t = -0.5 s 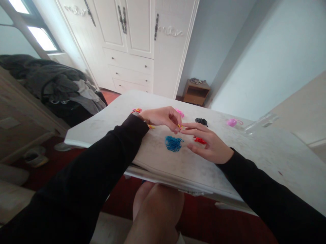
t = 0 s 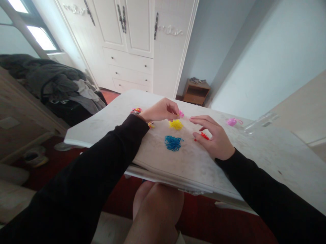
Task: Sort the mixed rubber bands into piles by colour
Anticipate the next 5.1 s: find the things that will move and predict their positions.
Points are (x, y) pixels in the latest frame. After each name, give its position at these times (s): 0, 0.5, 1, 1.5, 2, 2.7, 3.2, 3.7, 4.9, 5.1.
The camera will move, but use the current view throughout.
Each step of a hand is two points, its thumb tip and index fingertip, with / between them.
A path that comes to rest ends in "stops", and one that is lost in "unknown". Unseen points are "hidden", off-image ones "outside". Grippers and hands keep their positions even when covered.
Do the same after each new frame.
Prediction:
blue rubber band: hidden hidden hidden hidden hidden hidden hidden hidden (157, 110) (169, 125)
left hand: (182, 120)/(178, 118) (183, 117)/(181, 118) (185, 119)/(184, 117) (173, 112)/(173, 111) (166, 109)/(170, 107) (152, 116)/(155, 115) (154, 111)/(156, 108) (146, 108)/(149, 106) (160, 109)/(162, 103) (174, 124)/(174, 116)
right hand: (194, 133)/(187, 122) (194, 134)/(187, 123) (191, 137)/(184, 120) (192, 137)/(184, 121) (192, 137)/(184, 126) (192, 137)/(186, 132) (192, 137)/(186, 134) (191, 138)/(186, 136) stops

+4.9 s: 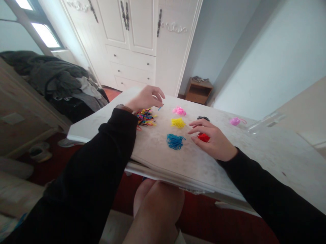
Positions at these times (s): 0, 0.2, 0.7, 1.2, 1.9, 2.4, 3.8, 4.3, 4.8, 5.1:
blue rubber band: (159, 108) (171, 124) (181, 135) hidden hidden hidden hidden hidden hidden hidden
black rubber band: hidden hidden hidden (181, 130) (189, 121) (206, 115) hidden hidden hidden hidden
left hand: (162, 107)/(164, 101) (176, 122)/(177, 115) (182, 137)/(183, 129) (183, 135)/(185, 125) (184, 119)/(181, 115) (176, 109)/(175, 108) (150, 124)/(151, 122) (149, 122)/(150, 124) (147, 121)/(150, 118) (148, 120)/(151, 121)
right hand: (193, 137)/(189, 137) (193, 137)/(189, 136) (193, 136)/(188, 136) (188, 142)/(180, 136) (196, 131)/(190, 126) (210, 120)/(207, 117) (209, 121)/(207, 121) (208, 121)/(206, 122) stops

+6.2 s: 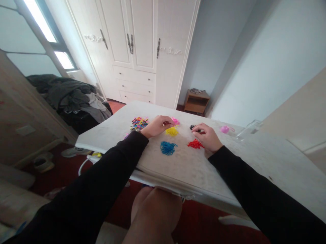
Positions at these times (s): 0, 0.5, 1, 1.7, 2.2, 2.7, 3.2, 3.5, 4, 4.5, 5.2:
left hand: (173, 125)/(173, 127) (172, 126)/(173, 128) (172, 126)/(173, 128) (173, 125)/(171, 127) (175, 128)/(175, 131) (169, 118)/(172, 120) (169, 119)/(172, 118) (168, 120)/(171, 121) (180, 126)/(176, 124) (181, 126)/(178, 125) (176, 125)/(176, 128)
right hand: (193, 132)/(191, 133) (193, 132)/(192, 134) (192, 133)/(191, 134) (191, 134)/(189, 135) (181, 143)/(175, 132) (183, 142)/(177, 135) (184, 140)/(180, 136) (184, 141)/(180, 138) (185, 140)/(179, 132) (185, 139)/(179, 131) (191, 132)/(189, 132)

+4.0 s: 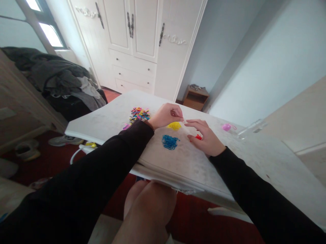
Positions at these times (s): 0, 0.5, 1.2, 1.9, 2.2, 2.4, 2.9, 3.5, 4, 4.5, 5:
left hand: (184, 120)/(180, 118) (185, 121)/(182, 119) (180, 118)/(179, 122) (179, 128)/(181, 126) (177, 132)/(181, 128) (178, 131)/(181, 129) (178, 128)/(181, 129) (179, 130)/(181, 128) (178, 130)/(180, 129) (177, 127)/(181, 126) (144, 97)/(145, 97)
right hand: (189, 135)/(183, 127) (189, 134)/(183, 126) (196, 127)/(193, 127) (199, 132)/(198, 131) (200, 133)/(198, 132) (200, 134)/(198, 133) (201, 133)/(199, 134) (201, 134)/(199, 134) (195, 133)/(192, 135) (192, 135)/(188, 137) (193, 134)/(188, 131)

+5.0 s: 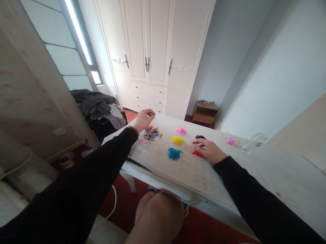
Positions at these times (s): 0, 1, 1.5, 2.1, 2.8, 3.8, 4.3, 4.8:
red rubber band: hidden hidden hidden hidden hidden hidden (178, 129) (187, 136)
left hand: (155, 118)/(155, 118) (149, 127)/(149, 128) (148, 125)/(148, 126) (149, 127)/(148, 124) (150, 128)/(147, 127) (149, 126)/(148, 125) (177, 131)/(177, 130) (185, 136)/(185, 134)
right hand: (195, 147)/(191, 145) (193, 147)/(191, 146) (193, 148)/(191, 147) (193, 148)/(191, 147) (193, 149)/(191, 148) (193, 150)/(191, 150) (191, 148)/(189, 146) (191, 149)/(185, 140)

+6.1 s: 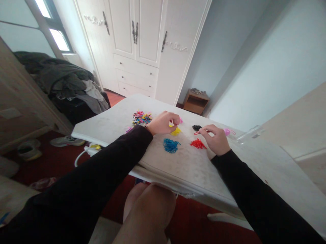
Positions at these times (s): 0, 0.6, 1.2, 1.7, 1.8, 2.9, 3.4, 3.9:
left hand: (174, 126)/(176, 127) (173, 126)/(174, 127) (173, 126)/(175, 126) (172, 125)/(174, 126) (171, 122)/(174, 124) (140, 121)/(143, 121) (140, 120)/(140, 120) (138, 119)/(140, 119)

